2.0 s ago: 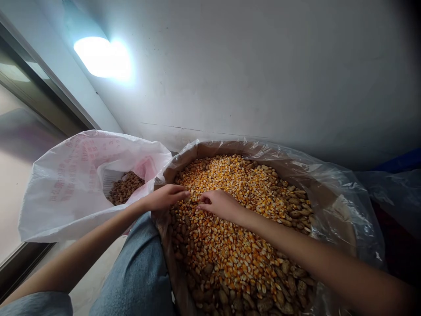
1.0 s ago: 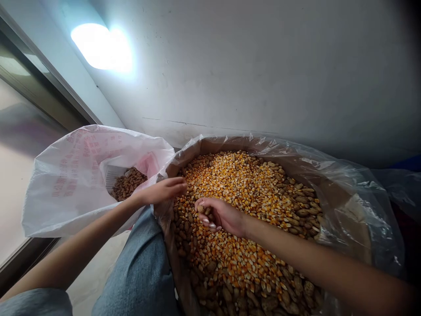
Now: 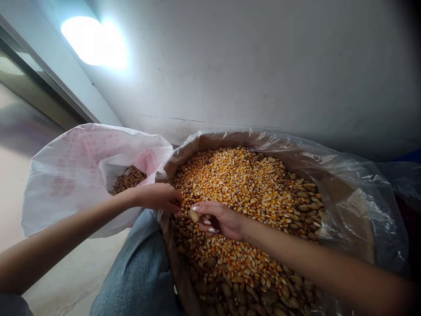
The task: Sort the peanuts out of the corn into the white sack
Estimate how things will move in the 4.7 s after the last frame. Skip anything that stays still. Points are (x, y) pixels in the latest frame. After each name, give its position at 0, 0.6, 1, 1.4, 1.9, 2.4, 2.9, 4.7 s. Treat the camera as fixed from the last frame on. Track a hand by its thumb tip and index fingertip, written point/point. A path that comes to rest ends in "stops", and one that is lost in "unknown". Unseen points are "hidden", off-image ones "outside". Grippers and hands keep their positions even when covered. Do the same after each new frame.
handful of peanuts in shells: (203, 219) (198, 210) (203, 210) (209, 210) (209, 221) (211, 229) hidden hidden
handful of peanuts in shells: hidden hidden hidden (159, 183) (156, 181) (162, 175) (168, 169) hidden
left hand: (181, 214)/(177, 213) (184, 204)/(172, 209) (177, 210)/(174, 216) (169, 177)/(173, 184) (171, 170)/(173, 180) (187, 176)/(187, 179) (177, 158)/(176, 161) (71, 142)/(66, 130)
right hand: (195, 209)/(200, 216) (191, 214)/(189, 213) (191, 216)/(190, 217) (204, 201)/(200, 207) (196, 207)/(199, 218) (194, 215)/(196, 221) (185, 184)/(188, 186) (129, 130)/(137, 124)

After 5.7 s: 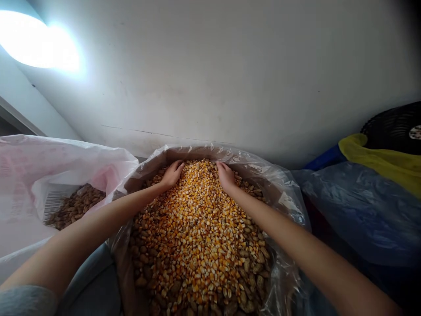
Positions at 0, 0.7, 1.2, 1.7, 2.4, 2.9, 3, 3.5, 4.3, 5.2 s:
left hand: (183, 164)/(184, 161) (176, 165)/(179, 165) (180, 172)/(183, 172) (181, 173)/(183, 173) (181, 174)/(184, 174) (188, 172)/(196, 172) (189, 173)/(198, 177) (191, 175)/(198, 177) (192, 173)/(196, 174) (193, 185)/(190, 184)
right hand: (218, 162)/(214, 163) (227, 166)/(224, 172) (230, 173)/(229, 176) (229, 173)/(226, 173) (224, 172)/(221, 170) (201, 171)/(197, 173) (201, 172)/(196, 177) (210, 178)/(200, 181) (217, 170)/(208, 175) (220, 176)/(215, 177)

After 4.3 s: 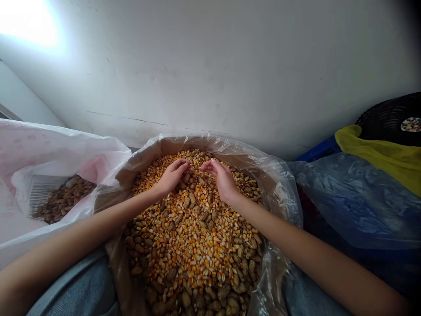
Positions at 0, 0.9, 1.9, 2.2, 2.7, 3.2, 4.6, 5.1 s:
handful of peanuts in shells: hidden (215, 171) (205, 177) (204, 177) (199, 190) (217, 182) (227, 182) (206, 211)
handful of peanuts in shells: hidden (179, 172) hidden hidden (178, 192) (164, 184) (166, 182) (178, 188)
left hand: (188, 163)/(192, 164) (189, 175)/(185, 175) (184, 159)/(180, 167) (191, 168)/(190, 170) (186, 198)/(184, 194) (178, 175)/(180, 179) (174, 167)/(176, 172) (190, 187)/(188, 187)
right hand: (213, 160)/(205, 165) (217, 166)/(212, 167) (198, 179)/(198, 182) (197, 178)/(198, 182) (191, 196)/(194, 192) (205, 174)/(205, 180) (220, 184)/(218, 183) (200, 216)/(197, 210)

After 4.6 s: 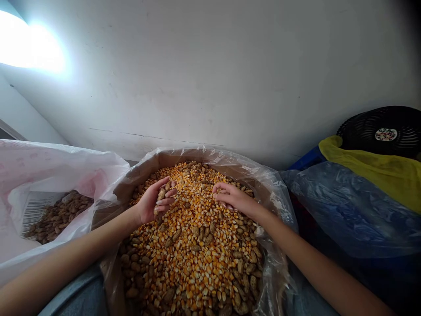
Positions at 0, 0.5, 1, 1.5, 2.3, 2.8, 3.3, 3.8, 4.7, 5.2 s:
handful of peanuts in shells: (222, 193) (203, 224) (214, 216) (214, 218) (216, 205) (222, 204) (219, 203) (218, 203) (38, 203) hidden
handful of peanuts in shells: (163, 196) (174, 201) (167, 200) (171, 210) hidden hidden (152, 196) (142, 189) hidden hidden
left hand: (170, 181)/(172, 186) (186, 199)/(185, 200) (178, 189)/(181, 193) (184, 212)/(181, 218) (177, 237)/(180, 236) (177, 239)/(179, 239) (157, 180)/(160, 187) (146, 174)/(145, 179) outside (137, 221)/(143, 215)
right hand: (216, 196)/(214, 195) (196, 230)/(194, 223) (203, 210)/(200, 211) (204, 228)/(204, 226) (205, 207)/(204, 204) (214, 196)/(212, 195) (219, 187)/(213, 195) (213, 187)/(217, 199) unknown

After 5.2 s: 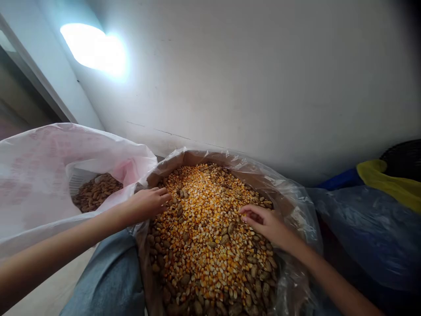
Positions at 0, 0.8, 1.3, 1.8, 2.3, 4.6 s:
handful of peanuts in shells: hidden (244, 226) (234, 236) (300, 229) hidden hidden
left hand: (167, 207)/(171, 203) (184, 201)/(180, 203) (180, 196)/(176, 202) unknown
right hand: (245, 217)/(238, 214) (236, 230)/(234, 229) (231, 239)/(227, 237) (310, 211)/(301, 223) outside unknown

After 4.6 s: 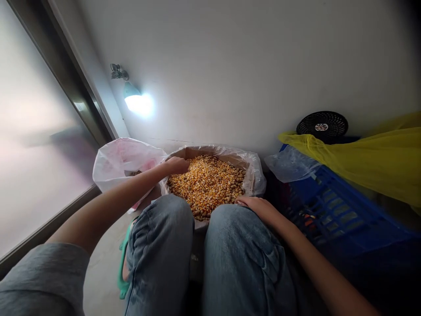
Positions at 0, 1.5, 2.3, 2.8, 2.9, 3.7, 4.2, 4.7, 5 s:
handful of peanuts in shells: hidden hidden hidden (224, 165) (222, 171) (212, 162) (201, 180) (193, 198) (192, 194)
handful of peanuts in shells: hidden hidden hidden (199, 168) (196, 165) (184, 170) (177, 173) stops

